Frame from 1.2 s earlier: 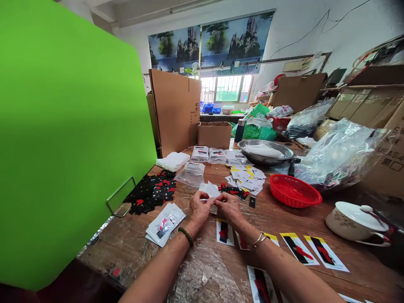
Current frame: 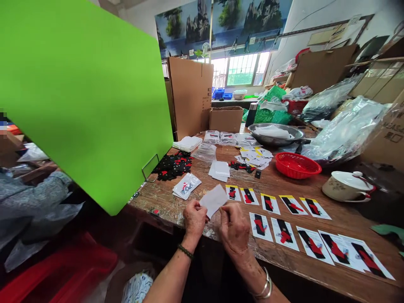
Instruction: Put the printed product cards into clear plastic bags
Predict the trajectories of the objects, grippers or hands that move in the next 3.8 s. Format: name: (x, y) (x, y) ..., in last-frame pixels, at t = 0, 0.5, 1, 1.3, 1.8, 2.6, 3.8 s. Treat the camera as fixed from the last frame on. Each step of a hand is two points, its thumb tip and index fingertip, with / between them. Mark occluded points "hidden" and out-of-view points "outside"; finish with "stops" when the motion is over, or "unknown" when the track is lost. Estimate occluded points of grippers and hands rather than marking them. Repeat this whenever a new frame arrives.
clear plastic bag with white backing: (213, 200) (213, 199) (212, 202) (210, 197) (221, 199) (208, 207) (223, 193)
left hand: (208, 209)/(206, 210) (216, 208)/(211, 214) (214, 214)/(212, 218) (215, 208)/(213, 214) (214, 211)/(213, 215) unknown
right hand: (226, 208)/(221, 211) (219, 213)/(212, 211) (220, 212)/(218, 218) (222, 209)/(217, 213) (225, 211)/(222, 212) (220, 211)/(218, 204) (235, 184)/(232, 183)

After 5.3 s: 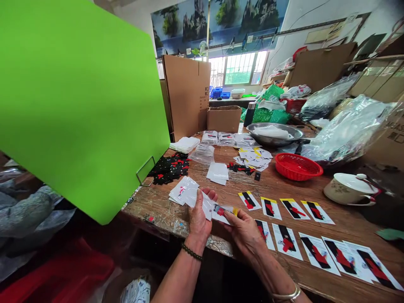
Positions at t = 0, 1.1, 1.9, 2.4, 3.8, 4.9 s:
clear plastic bag with white backing: (201, 203) (200, 205) (219, 220) (214, 226) (191, 200) (185, 188)
yellow-topped product card: (224, 214) (209, 208) (218, 224) (214, 230) (191, 203) (186, 190)
clear plastic bag with white backing: hidden hidden hidden hidden (215, 170) (213, 196)
left hand: (200, 190)/(203, 189) (209, 197)/(214, 196) (212, 212)/(211, 208) (213, 218)/(211, 218) (189, 185)/(189, 192) (216, 207)/(215, 209)
right hand: (224, 211)/(226, 209) (215, 209)/(219, 208) (222, 216)/(231, 217) (219, 219)/(230, 221) (211, 187)/(210, 190) (215, 210)/(220, 215)

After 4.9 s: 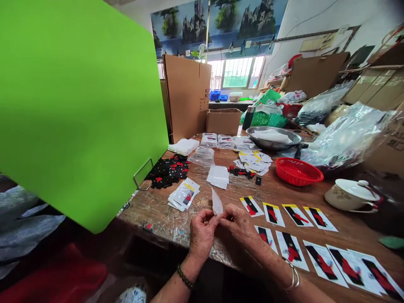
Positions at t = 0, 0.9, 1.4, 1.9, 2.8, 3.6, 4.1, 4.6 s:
clear plastic bag with white backing: (217, 203) (221, 216) (231, 217) (227, 222) (236, 210) (240, 207) stops
left hand: (221, 215)/(218, 217) (219, 228)/(218, 234) (216, 228)/(217, 234) (231, 239)/(231, 237) (242, 201)/(243, 202) (247, 199)/(247, 200) (249, 200)/(248, 201) (250, 200)/(249, 201)
right hand: (219, 218)/(223, 223) (219, 229)/(222, 237) (231, 231)/(229, 240) (236, 221)/(232, 220) (258, 196)/(253, 192) (245, 192)/(248, 192) (246, 193)/(249, 194) (253, 193)/(250, 194)

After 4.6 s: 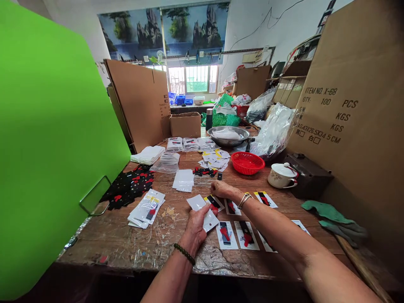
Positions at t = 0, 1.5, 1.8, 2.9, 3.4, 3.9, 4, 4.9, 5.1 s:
clear plastic bag with white backing: (203, 212) (203, 212) (204, 212) (176, 222) (177, 228) (181, 232) (184, 232) (180, 230) (178, 231)
yellow-topped product card: (215, 205) (214, 204) (214, 203) (203, 244) (199, 258) (204, 255) (204, 256) (193, 243) (191, 240)
left hand: (211, 203)/(210, 204) (212, 205)/(211, 203) (213, 205)/(211, 203) (179, 208)/(180, 211) (182, 213)/(186, 217) (187, 217)/(190, 219) (190, 219)/(192, 220) (186, 218)/(188, 219) (183, 218)/(185, 218)
right hand: (215, 194)/(214, 196) (215, 197)/(215, 195) (214, 197)/(213, 197) (200, 245)/(205, 227) (194, 260)/(199, 235) (201, 259)/(201, 231) (202, 260)/(200, 231) (197, 250)/(200, 227) (196, 246)/(201, 226)

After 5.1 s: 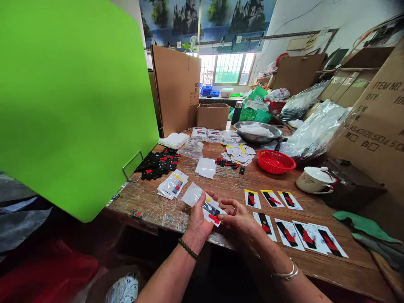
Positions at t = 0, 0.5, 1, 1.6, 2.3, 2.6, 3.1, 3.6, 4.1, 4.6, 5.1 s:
clear plastic bag with white backing: (201, 202) (202, 201) (212, 206) (205, 211) (174, 185) stops
yellow-topped product card: (212, 211) (209, 207) (213, 209) (202, 217) (173, 189) stops
clear plastic bag with white backing: hidden hidden hidden (204, 167) (204, 167) (204, 167) (204, 168) (209, 190) (210, 193) (211, 200) (201, 207)
left hand: (206, 193)/(208, 193) (210, 195)/(210, 194) (205, 197)/(205, 194) (203, 210)/(200, 212) (174, 173)/(175, 179) (173, 173)/(174, 174) (201, 180)/(199, 180) (205, 195)/(201, 194) (208, 203)/(206, 203) (203, 210)/(203, 212) (205, 204)/(209, 201)
right hand: (217, 216)/(221, 203) (215, 208)/(222, 201) (219, 207)/(229, 215) (216, 203)/(215, 207) (204, 177)/(200, 175) (209, 173)/(208, 174) (213, 171)/(213, 174) (210, 195)/(212, 200) (205, 206)/(210, 210) (213, 209)/(211, 214) (212, 211)/(207, 207)

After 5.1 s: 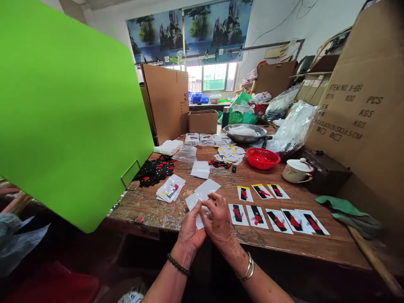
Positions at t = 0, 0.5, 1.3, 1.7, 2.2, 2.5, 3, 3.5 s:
clear plastic bag with white backing: (198, 206) (213, 211) (223, 211) (222, 211) (207, 205) (205, 207) (210, 211) (209, 211)
white product card with black and red parts: (238, 215) (238, 215) (238, 215) (238, 215) (239, 213) (227, 232) stops
left hand: (200, 202)/(204, 199) (218, 203)/(219, 205) (228, 202)/(229, 206) (228, 203)/(230, 206) (208, 196)/(212, 198) (206, 196)/(211, 199) (211, 199)/(216, 202) (212, 201)/(219, 204)
right hand: (207, 208)/(202, 205) (246, 204)/(241, 201) (243, 206)/(243, 208) (238, 205)/(235, 198) (231, 210)/(233, 202) (220, 227)/(223, 211) (224, 232)/(219, 209) (224, 229)/(221, 201)

